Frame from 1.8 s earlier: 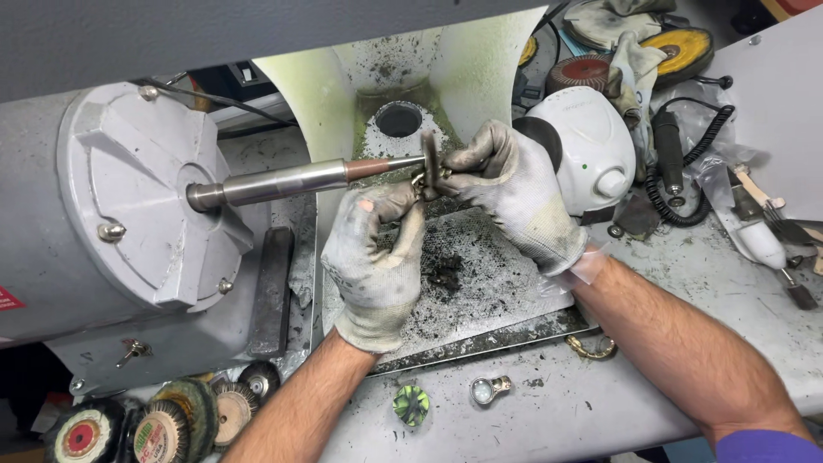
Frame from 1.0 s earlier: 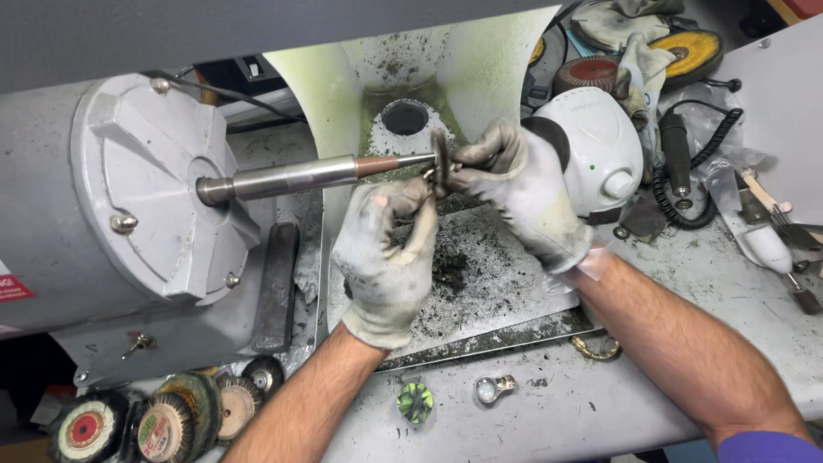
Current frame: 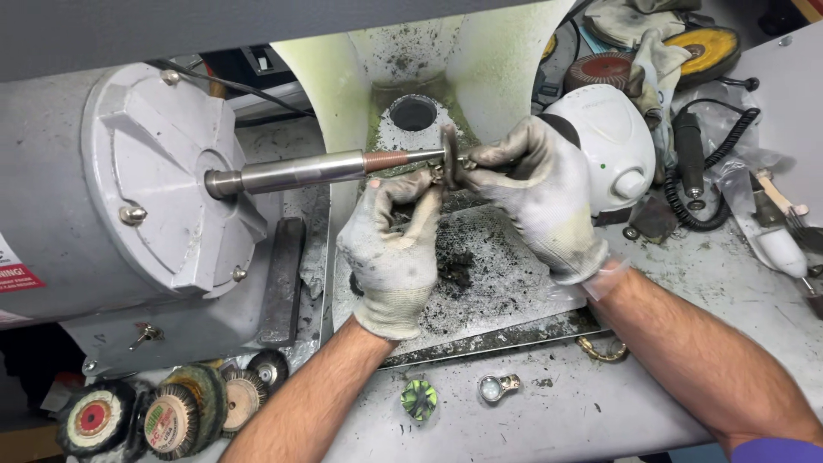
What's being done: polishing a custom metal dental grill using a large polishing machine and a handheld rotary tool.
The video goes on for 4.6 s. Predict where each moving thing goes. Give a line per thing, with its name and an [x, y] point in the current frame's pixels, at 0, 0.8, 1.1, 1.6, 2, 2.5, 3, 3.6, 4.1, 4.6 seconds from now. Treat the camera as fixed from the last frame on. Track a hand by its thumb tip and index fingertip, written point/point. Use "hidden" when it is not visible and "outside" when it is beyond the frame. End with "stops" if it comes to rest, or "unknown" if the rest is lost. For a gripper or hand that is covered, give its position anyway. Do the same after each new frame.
shiny metal dental grill: [449, 168] [449, 176] [473, 203] [445, 234] [430, 311] [454, 277] [464, 278] [430, 227] [441, 184] [443, 175]
blackened metal dental grill piece: [455, 269] [455, 269] [455, 269] [455, 269] [450, 254] [428, 191] [429, 186] [495, 287] stops
left hand: [431, 184]/[423, 187] [429, 193]/[426, 187] [451, 224]/[431, 241] [420, 245]/[415, 249] [408, 315]/[402, 308] [429, 278]/[420, 276] [434, 282]/[427, 280] [416, 235]/[400, 237] [433, 191]/[417, 193] [439, 178]/[425, 176]
right hand: [465, 171]/[488, 154] [467, 182]/[483, 170] [476, 214]/[513, 198] [459, 286]/[475, 238] [439, 273]/[456, 232] [436, 199]/[455, 167] [444, 193]/[460, 159] [442, 256]/[448, 217] [456, 195]/[465, 178] [463, 181]/[477, 168]

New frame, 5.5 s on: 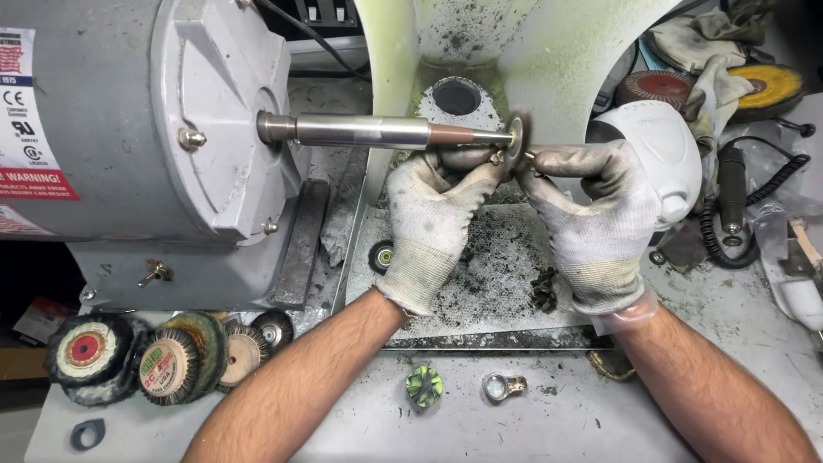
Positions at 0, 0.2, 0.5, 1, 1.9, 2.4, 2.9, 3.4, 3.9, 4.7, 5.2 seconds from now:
shiny metal dental grill: [512, 157] [508, 156] [508, 155] [508, 157] [513, 157] [512, 157] [512, 155] [518, 155] [527, 187] [522, 163] [522, 164]
left hand: [505, 158]/[499, 149] [499, 156]/[489, 150] [500, 159]/[490, 151] [497, 161]/[486, 157] [503, 161]/[490, 156] [506, 164]/[489, 156] [506, 162]/[488, 159] [507, 169]/[486, 163] [512, 202]/[474, 206] [502, 178]/[487, 185] [504, 177]/[488, 180]
right hand: [528, 166]/[561, 164] [522, 168]/[562, 163] [520, 167]/[563, 165] [521, 160]/[564, 155] [528, 157]/[564, 149] [542, 157]/[554, 150] [534, 156]/[556, 151] [534, 161]/[563, 157] [538, 200]/[589, 200] [527, 165]/[559, 152] [528, 167]/[560, 150]

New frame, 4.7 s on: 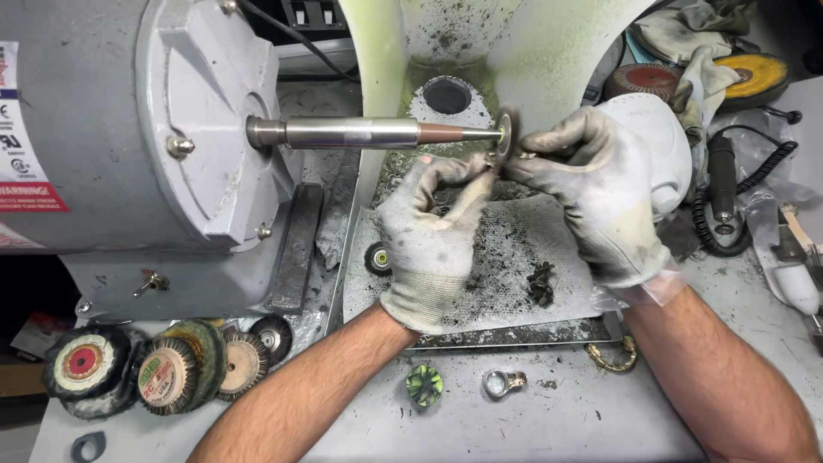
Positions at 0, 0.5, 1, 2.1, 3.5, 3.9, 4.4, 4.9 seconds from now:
right hand: [512, 159]/[542, 144] [513, 161]/[543, 142] [510, 160]/[541, 147] [509, 155]/[533, 143] [511, 173]/[532, 158] [512, 158]/[534, 150] stops

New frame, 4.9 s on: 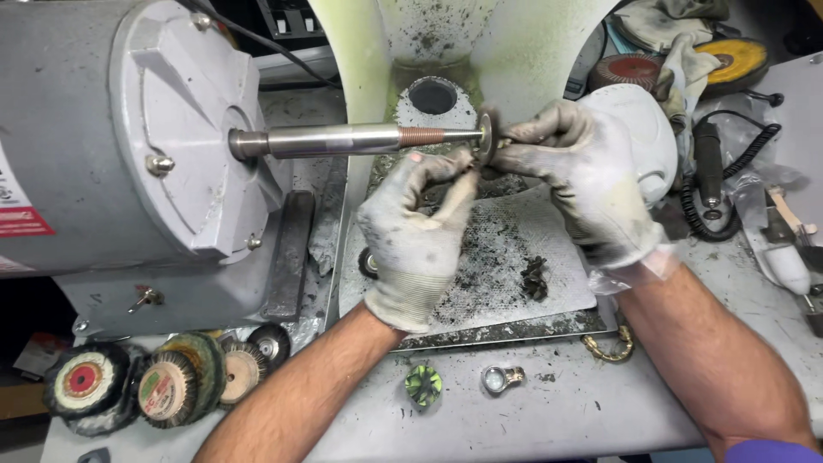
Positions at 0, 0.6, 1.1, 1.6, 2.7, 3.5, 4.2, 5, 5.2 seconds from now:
shiny metal dental grill: [489, 149] [491, 150] [490, 155] [490, 157] [550, 189] [555, 203] [499, 171] [497, 155] [498, 155]
left hand: [474, 172]/[466, 171] [471, 172]/[464, 169] [467, 171]/[466, 167] [470, 172]/[467, 178] [521, 205]/[502, 218] [532, 214]/[492, 210] [479, 176]/[469, 172] [481, 152]/[474, 148] [483, 154]/[473, 148]
right hand: [501, 152]/[520, 141] [498, 152]/[518, 142] [496, 154]/[516, 144] [498, 160]/[519, 147] [553, 204]/[602, 197] [561, 216]/[586, 225] [509, 177]/[520, 160] [506, 153]/[522, 144] [508, 154]/[525, 148]

